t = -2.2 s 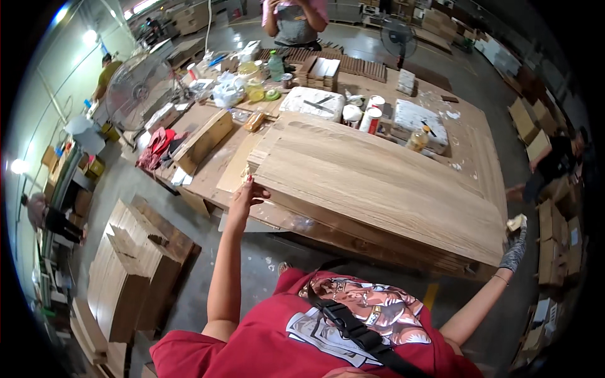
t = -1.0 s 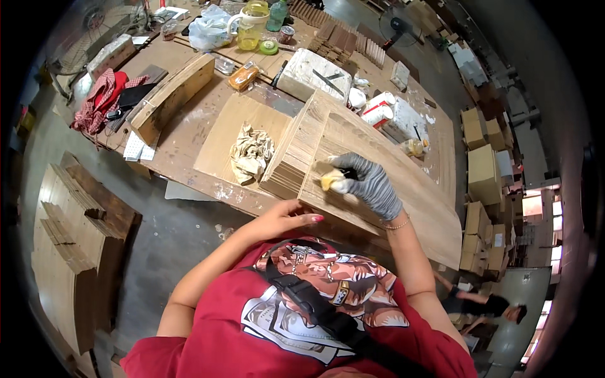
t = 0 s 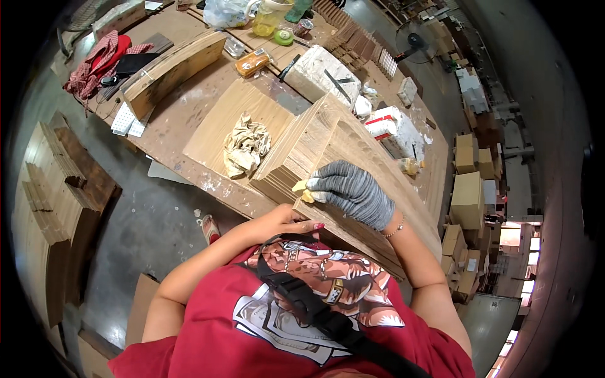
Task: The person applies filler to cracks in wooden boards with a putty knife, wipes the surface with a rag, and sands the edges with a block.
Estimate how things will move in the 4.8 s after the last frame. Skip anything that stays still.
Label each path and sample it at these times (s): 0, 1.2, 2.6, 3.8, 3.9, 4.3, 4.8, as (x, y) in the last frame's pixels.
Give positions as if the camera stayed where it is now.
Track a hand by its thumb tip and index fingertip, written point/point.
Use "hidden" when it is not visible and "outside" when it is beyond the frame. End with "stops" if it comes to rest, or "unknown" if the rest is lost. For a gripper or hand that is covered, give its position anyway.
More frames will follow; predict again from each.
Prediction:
small yellowish rag: (304, 190) (391, 119) (377, 128) (367, 164) (374, 204) (428, 283) (421, 277)
large crumpled cream rag: (246, 146) (246, 146) (323, 155) (334, 177) (329, 176) (282, 128) (292, 132)
long wooden board with a rounded corner: (378, 189) (369, 193) (357, 200) (366, 211) stops
left hand: (318, 224)/(314, 236) (247, 179)/(251, 168) (292, 180)/(311, 170) (300, 199)/(321, 189) (295, 196)/(316, 185) (283, 132)/(270, 118) (301, 130)/(285, 117)
right hand: (319, 198)/(312, 186) (399, 122)/(396, 114) (383, 134)/(380, 129) (374, 170)/(362, 164) (380, 215)/(375, 199) (425, 290)/(430, 285) (421, 279)/(425, 275)

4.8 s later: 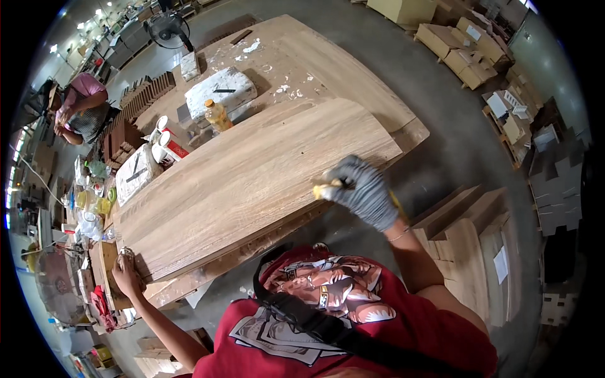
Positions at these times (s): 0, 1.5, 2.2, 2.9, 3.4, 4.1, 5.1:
small yellowish rag: (323, 190) (408, 116) (339, 51) (152, 178) (164, 169) (231, 120) (246, 95)
large crumpled cream rag: (127, 258) (132, 248) (140, 219) (157, 201) (158, 199) (162, 197) (170, 164)
long wooden board with a rounded corner: (260, 180) (276, 178) (267, 166) (277, 160) stops
left hand: (123, 255)/(122, 255) (129, 246)/(121, 249) (142, 221)/(134, 214) (176, 213)/(167, 196) (176, 212)/(168, 196) (177, 212)/(169, 195) (177, 158)/(176, 157)
right hand: (325, 194)/(331, 178) (415, 111)/(413, 110) (344, 51)/(344, 47) (148, 175)/(153, 164) (158, 169)/(162, 162) (220, 117)/(233, 112) (253, 83)/(248, 86)

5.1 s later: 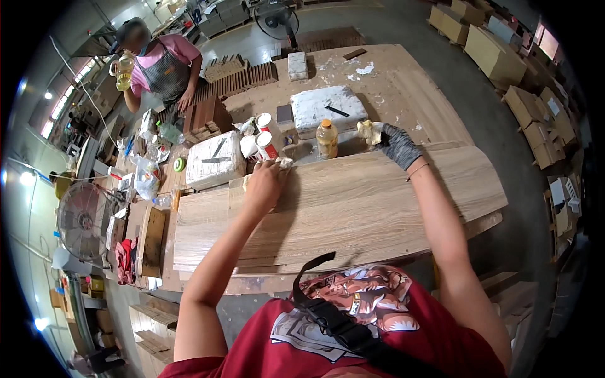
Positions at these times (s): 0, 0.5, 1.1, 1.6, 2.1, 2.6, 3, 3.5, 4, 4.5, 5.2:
small yellowish rag: (369, 132) (360, 134) (362, 148) (422, 142) (473, 144) (490, 163) (503, 193) (483, 219) (519, 228) hidden hidden
large crumpled cream rag: (269, 172) (247, 174) (248, 179) (249, 180) (253, 177) (252, 179) (255, 177) (255, 172) (311, 191) (343, 196) (251, 221)
left hand: (282, 172)/(280, 169) (252, 179)/(248, 175) (256, 188)/(254, 174) (253, 189)/(251, 176) (254, 187)/(252, 173) (251, 187)/(249, 176) (254, 185)/(252, 174) (251, 184)/(249, 169) (312, 214)/(316, 194) (254, 230)/(249, 211) (235, 269)/(229, 255)
right hand: (380, 124)/(373, 124) (368, 129)/(362, 129) (357, 143)/(363, 141) (422, 136)/(427, 136) (468, 134)/(476, 135) (487, 156)/(496, 157) (502, 186)/(510, 188) (483, 216)/(486, 215) (511, 224)/(518, 220) (345, 207)/(349, 181) (250, 239)/(246, 211)

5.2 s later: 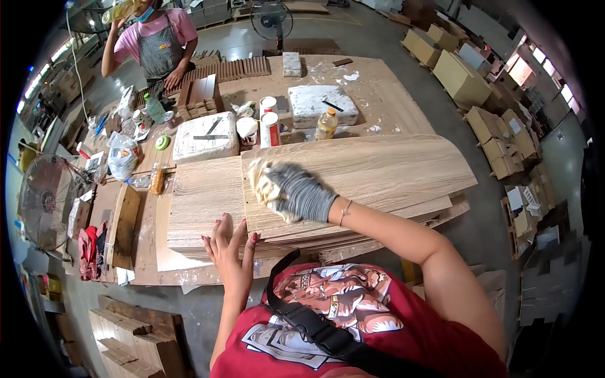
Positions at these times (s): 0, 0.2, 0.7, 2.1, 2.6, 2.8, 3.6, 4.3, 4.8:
large crumpled cream rag: (269, 186) (272, 189) (326, 96) (382, 95) (367, 91) (390, 83) (316, 117) (255, 136) (239, 195)
long wooden board with a rounded corner: (359, 184) (359, 184) (353, 195) (355, 192) (352, 192) (356, 190) (354, 192) (348, 188) (351, 176)
plastic bottle with orange cap: (326, 125) (326, 125) (325, 128) (370, 62) (345, 111) (350, 97) (318, 131) (324, 122) (324, 122)
left hand: (250, 239)/(244, 223) (246, 235)/(241, 222) (251, 236)/(247, 224) (250, 238)/(246, 227) (250, 238)/(247, 227) (250, 237)/(248, 226) (248, 239)/(243, 228) (265, 244)/(267, 254) (268, 239)/(275, 246)
right hand: (269, 204)/(262, 177) (277, 207)/(268, 182) (330, 96)/(329, 85) (378, 82)/(374, 83) (363, 89)/(369, 80) (386, 78)/(387, 79) (313, 113)/(316, 105) (247, 131)/(250, 123) (249, 202)/(233, 196)

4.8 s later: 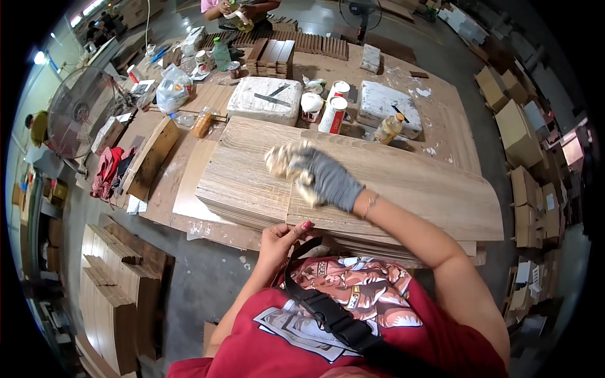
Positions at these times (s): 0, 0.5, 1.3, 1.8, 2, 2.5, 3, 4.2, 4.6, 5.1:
large crumpled cream rag: (292, 168) (309, 230) (419, 157) (457, 169) (475, 175) (490, 203) (499, 247) (455, 219) (440, 224) (368, 188)
long wooden board with a rounded corner: (397, 189) (400, 192) (415, 202) stops
dark gray sanding block: hidden hidden hidden hidden (450, 249) (450, 249) (450, 249) (450, 249) (460, 254) (472, 259)
left hand: (304, 222)/(307, 231) (296, 229)/(295, 223) (345, 199)/(330, 169) (411, 237)/(417, 197) unknown
right hand: (300, 179)/(286, 167) (317, 236)/(305, 223) (417, 157)/(418, 152) (455, 171)/(456, 172) (477, 175)/(477, 177) (491, 198)/(488, 200) (503, 244)/(500, 246) (455, 222)/(457, 214) (482, 259)/(486, 258) (465, 259)/(472, 259)

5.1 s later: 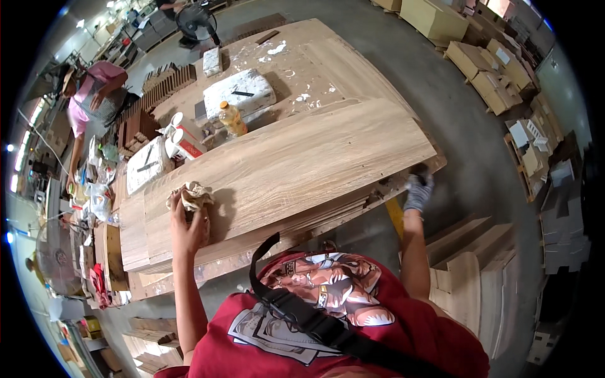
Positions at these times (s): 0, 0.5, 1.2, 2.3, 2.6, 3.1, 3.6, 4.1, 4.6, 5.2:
small yellowish rag: hidden hidden hidden (416, 177) (393, 170) (354, 176) (367, 172) (348, 174) (399, 163) hidden
large crumpled cream rag: (193, 203) (205, 203) (202, 203) (200, 203) (202, 203) (201, 200) (208, 200) (203, 202) (205, 204) (395, 210)
dark gray sanding block: (419, 172) (371, 170) (415, 155) (393, 180) hidden hidden hidden hidden hidden hidden
left hand: (198, 206)/(196, 192) (211, 206)/(212, 184) (209, 207)/(210, 186) (207, 205)/(210, 186) (208, 206)/(210, 187) (207, 205)/(208, 187) (211, 203)/(212, 185) (208, 205)/(210, 187) (211, 204)/(213, 187) (381, 229)/(399, 224)
right hand: (414, 175)/(425, 170) (387, 176)/(371, 152) (421, 163)/(421, 140) (425, 178)/(425, 173) (398, 175)/(402, 160) (354, 181)/(354, 172) (364, 177)/(362, 173) (355, 178)/(353, 174) (402, 163)/(400, 157) (382, 175)/(385, 166)

